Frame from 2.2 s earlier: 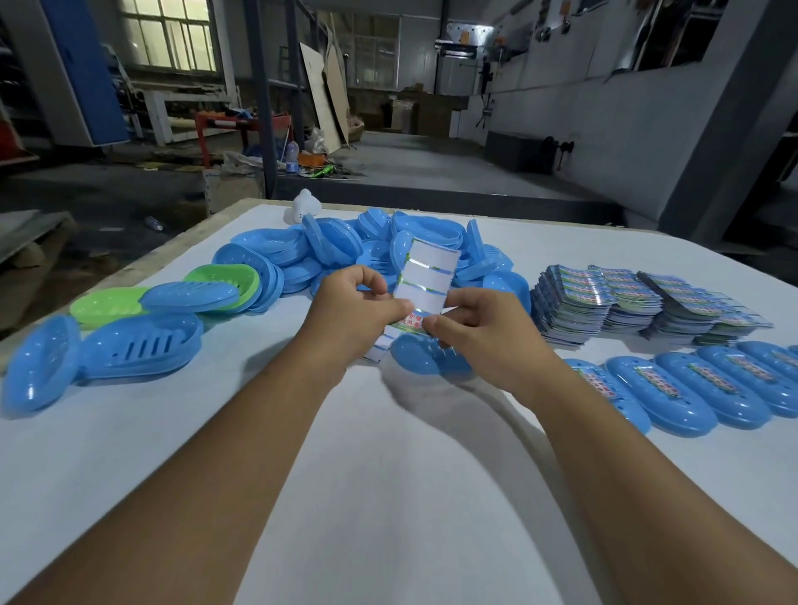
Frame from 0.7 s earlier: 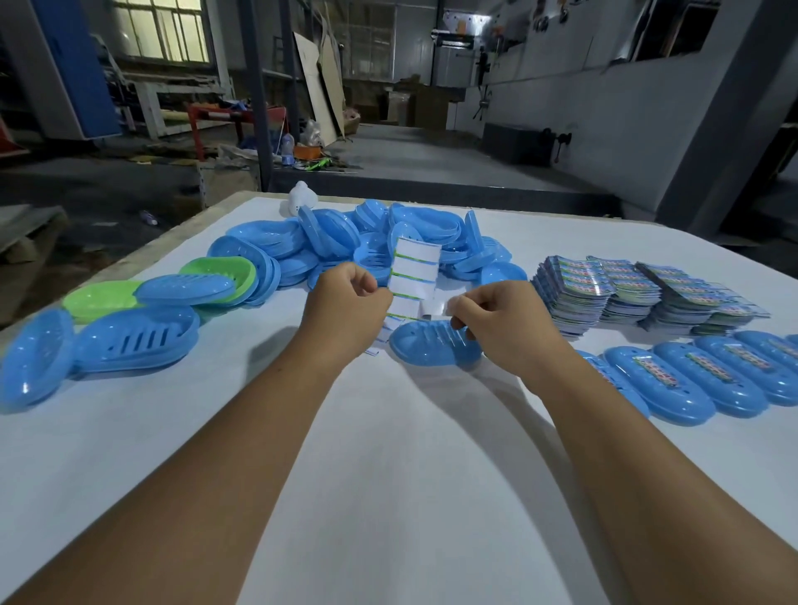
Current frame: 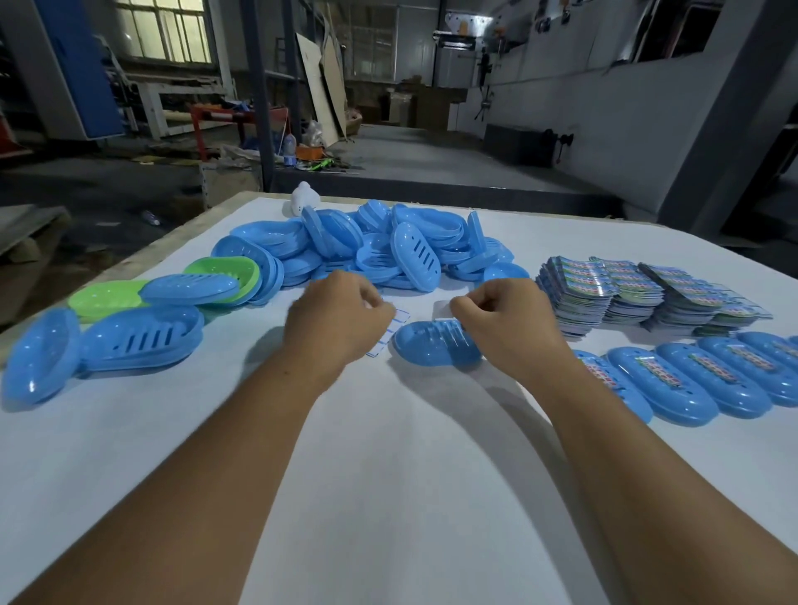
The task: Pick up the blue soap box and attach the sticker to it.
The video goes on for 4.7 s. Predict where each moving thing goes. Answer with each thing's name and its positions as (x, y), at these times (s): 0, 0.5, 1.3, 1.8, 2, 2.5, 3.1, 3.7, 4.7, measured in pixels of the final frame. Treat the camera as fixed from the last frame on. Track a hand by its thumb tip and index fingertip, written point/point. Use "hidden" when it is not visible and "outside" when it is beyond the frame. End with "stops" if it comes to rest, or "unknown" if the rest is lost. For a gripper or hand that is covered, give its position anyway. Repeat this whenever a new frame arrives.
blue slotted soap box: (436, 343) (436, 343) (436, 343) (436, 343) (436, 343) (447, 351) (441, 344) (569, 397) hidden
blue slotted soap box: (505, 273) (505, 273) (505, 273) (505, 273) (505, 273) (505, 273) (505, 273) (505, 273) (472, 300)
small colorful sticker: (446, 308) (439, 301) (439, 300) (439, 328) (438, 330) (442, 332) (447, 334) hidden hidden
left hand: (382, 306)/(378, 311) (438, 298)/(441, 307) (433, 288)/(428, 303) (422, 325)/(414, 342) (422, 325)/(410, 345) (439, 323)/(415, 334) (406, 293)/(399, 296) (410, 302)/(402, 297) (419, 318)/(418, 295)
right hand: (464, 303)/(469, 326) (448, 300)/(460, 319) (452, 289)/(459, 310) (450, 317)/(462, 336) (452, 321)/(463, 337) (446, 323)/(469, 341) (430, 345)/(416, 312) (522, 369)/(530, 350) (486, 303)/(483, 310)

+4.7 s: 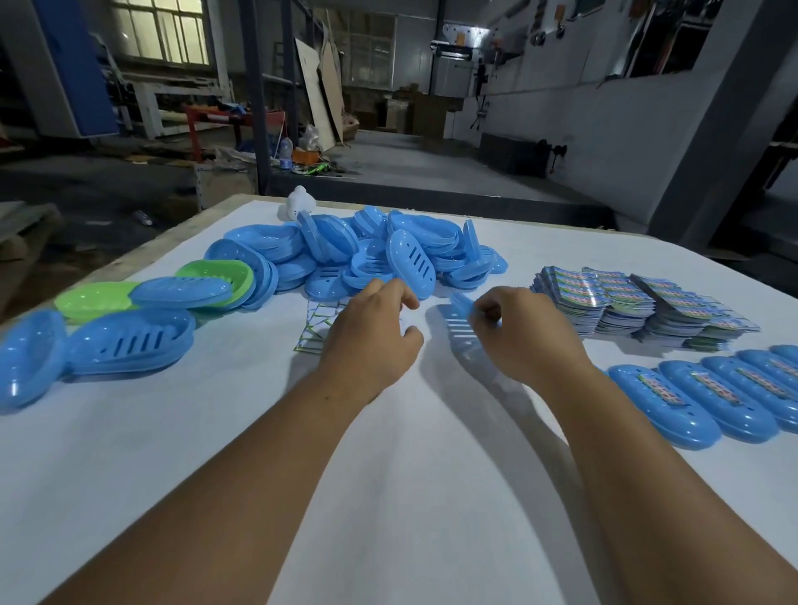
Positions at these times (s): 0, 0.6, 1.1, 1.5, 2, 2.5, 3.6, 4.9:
blue slotted soap box: (466, 309) (445, 339) (443, 349) (446, 348) (434, 351) stops
colorful sticker sheet: hidden hidden (570, 282) (570, 281) (447, 296) (434, 326) (456, 347) (363, 378)
small colorful sticker: hidden hidden hidden hidden hidden (424, 291) (443, 310) (437, 315)
left hand: (413, 326)/(413, 303) (450, 357)/(438, 310) (451, 361)/(430, 325) (454, 359)/(432, 326) (413, 266)/(413, 316) (430, 304)/(429, 310) (429, 299)/(431, 317) (429, 302)/(424, 321)
right hand: (480, 312)/(477, 318) (481, 310)/(487, 340) (541, 297)/(557, 280) (588, 298)/(571, 313) (441, 311)/(449, 310) (447, 291)/(465, 294) (448, 297)/(442, 318) (453, 311)/(464, 334)

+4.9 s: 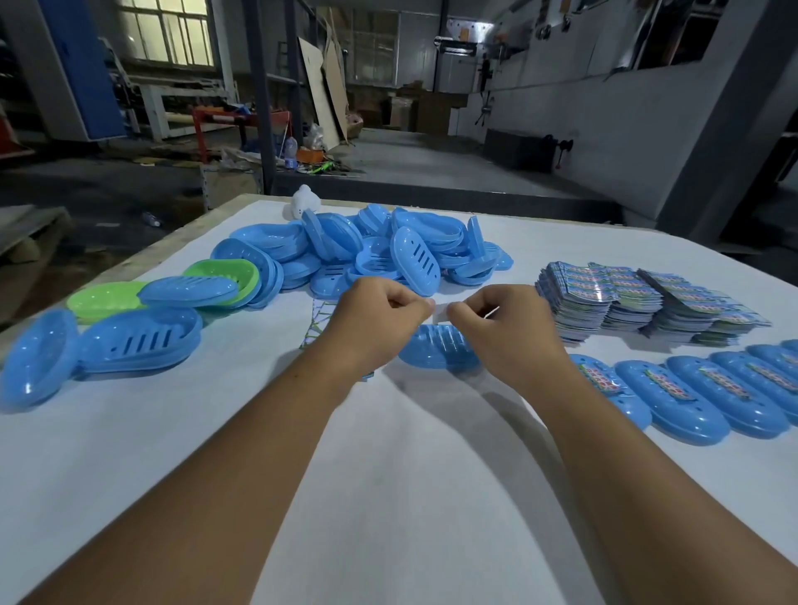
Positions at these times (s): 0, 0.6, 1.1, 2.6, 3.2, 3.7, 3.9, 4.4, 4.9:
blue slotted soap box: (438, 347) (438, 347) (438, 347) (448, 352) (518, 391) (607, 407) (593, 403) stops
blue slotted soap box: (375, 258) (375, 258) (375, 258) (375, 258) (375, 258) (375, 258) (375, 258) (374, 257) (395, 242)
small colorful sticker: (441, 312) (441, 308) (448, 311) hidden (493, 362) hidden hidden hidden hidden
left hand: (434, 298)/(429, 318) (439, 297)/(445, 306) (442, 297)/(442, 308) (441, 322)/(409, 323) (416, 294)/(403, 311) (415, 300)/(402, 314) (408, 300)/(397, 312) (374, 293)/(373, 272) (377, 251)/(372, 247)
right hand: (457, 308)/(468, 330) (443, 299)/(451, 328) (462, 302)/(473, 322) (441, 325)/(478, 315) (454, 384)/(482, 354) (539, 377)/(524, 340) (532, 359)/(515, 335) (471, 330)/(471, 325) (473, 308)/(471, 304)

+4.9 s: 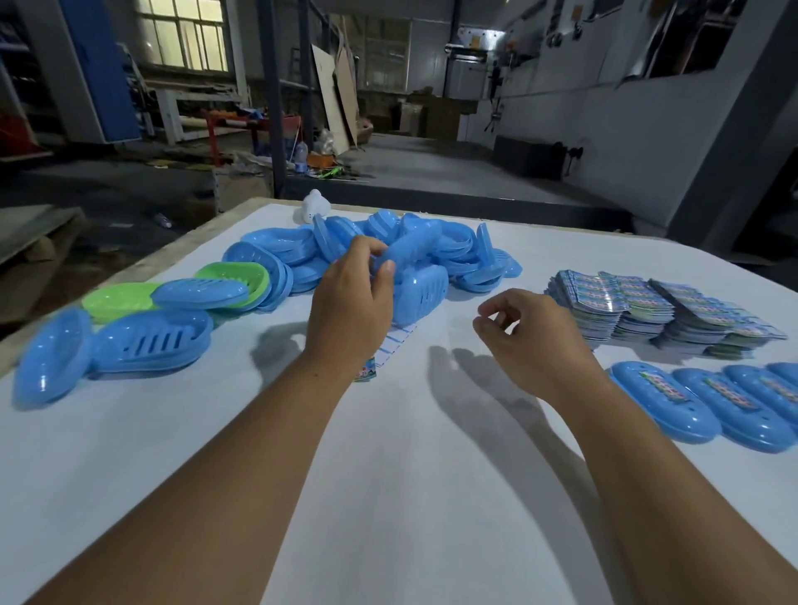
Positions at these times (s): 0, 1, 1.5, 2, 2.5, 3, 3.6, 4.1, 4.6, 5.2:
blue slotted soap box: (405, 250) (450, 364) (454, 359) (456, 360) stops
colorful sticker sheet: hidden (592, 291) (592, 291) (584, 288) (598, 283) (427, 299) (467, 336) (468, 352) (428, 346) (353, 357)
small colorful sticker: hidden hidden hidden hidden hidden (421, 286) (460, 300) (455, 311) (465, 308) (465, 308)
small colorful sticker: hidden hidden hidden hidden hidden (429, 302) (464, 323) (447, 326) (430, 329) (359, 344)
left hand: (387, 257)/(382, 254) (419, 329)/(395, 350) (449, 349)/(424, 330) (452, 368)/(435, 332) (458, 311)/(442, 325) (405, 298)/(408, 319) (430, 299)/(430, 319) (443, 306)/(445, 321) (408, 297)/(395, 318) (336, 313)/(317, 308)
right hand: (481, 316)/(480, 312) (448, 399)/(444, 351) (449, 388)/(446, 333) (586, 317)/(586, 310) (585, 272)/(581, 272) (418, 353)/(432, 343) (479, 295)/(499, 296) (451, 304)/(451, 321) (480, 306)/(494, 328) (481, 306)/(488, 324)

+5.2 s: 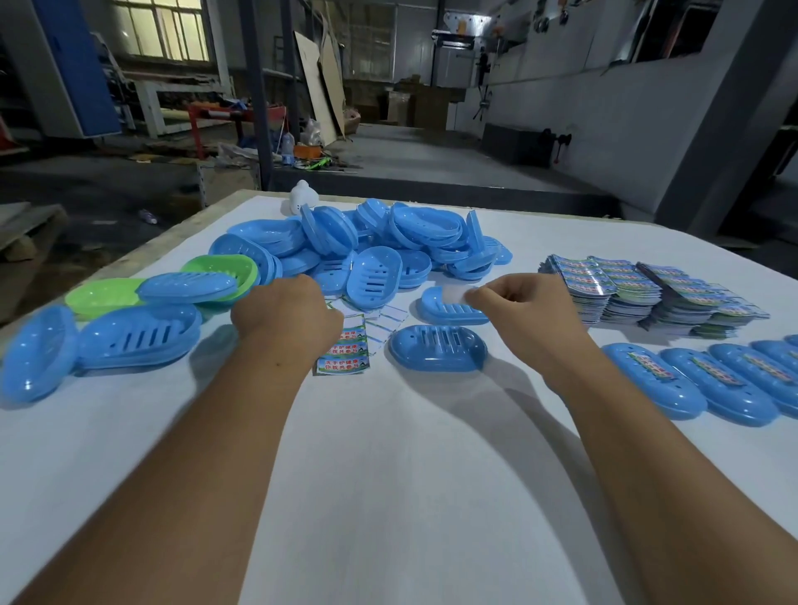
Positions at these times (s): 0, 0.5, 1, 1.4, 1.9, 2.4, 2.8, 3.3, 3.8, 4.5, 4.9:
blue slotted soap box: (438, 348) (438, 348) (438, 348) (438, 348) (438, 348) (443, 356) (442, 353) (512, 387) (602, 401) hidden hidden
blue slotted soap box: (450, 306) (450, 306) (450, 306) (450, 306) (450, 306) (450, 306) (450, 306) (450, 306) (450, 306) (449, 308) (459, 321)
colorful sticker sheet: (343, 347) (325, 329) stops
small colorful sticker: (454, 294) (451, 300) (450, 294) (449, 302) (440, 335) (438, 336) (436, 337) (488, 358) hidden hidden hidden
left hand: (325, 303)/(306, 299) (450, 295)/(450, 312) (446, 278)/(445, 297) (431, 290)/(423, 310) (421, 328)/(399, 350) (437, 327)/(412, 340) (428, 314)/(400, 328) (401, 281)/(388, 293) (405, 285)/(388, 288) (424, 315)/(418, 284) (457, 351)/(447, 281)
right hand: (470, 293)/(477, 311) (456, 298)/(470, 316) (457, 283)/(456, 307) (467, 297)/(483, 321) (448, 327)/(484, 350) (444, 328)/(474, 345) (439, 322)/(456, 305) (461, 377)/(478, 353) (557, 359)/(521, 332) (473, 302)/(455, 292) (476, 278)/(455, 282)

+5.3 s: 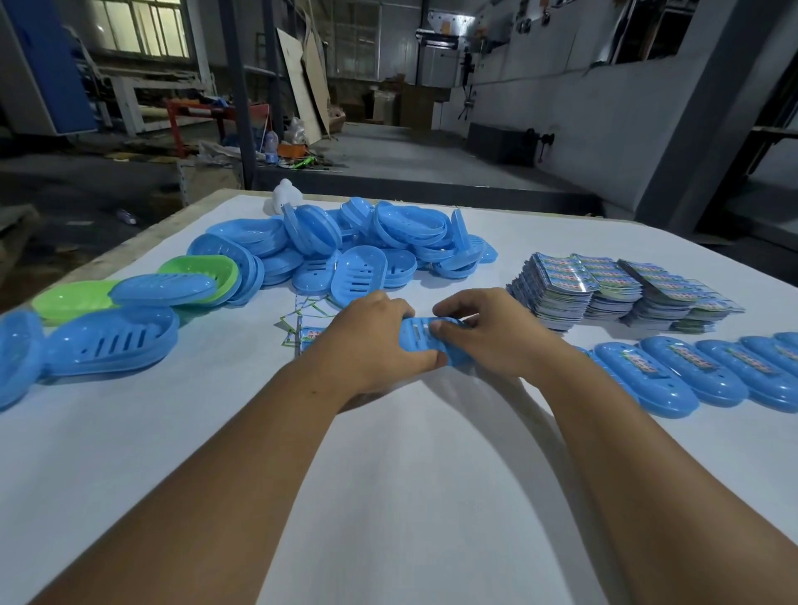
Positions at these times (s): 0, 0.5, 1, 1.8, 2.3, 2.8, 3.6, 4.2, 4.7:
colorful sticker sheet: (311, 331) (338, 355) (334, 352) (428, 302) (434, 314) (415, 309) (332, 345) (312, 320) (312, 320)
small colorful sticker: hidden hidden (340, 337) (424, 287) (426, 294) (433, 292) (437, 294) (428, 294) (428, 279)
left hand: (448, 354)/(414, 316) (329, 317)/(310, 298) (312, 304)/(300, 280) (395, 282)/(402, 301) (408, 288)/(415, 303) (385, 287)/(385, 304) (308, 311)/(292, 304) (428, 289)/(426, 311) (415, 284)/(416, 303)
right hand: (432, 321)/(434, 311) (429, 323)/(435, 315) (430, 323)/(435, 325) (433, 281)/(441, 267) (422, 289)/(430, 303) (450, 285)/(455, 311) (457, 288)/(460, 309) (436, 292)/(449, 309) (422, 284)/(418, 301)

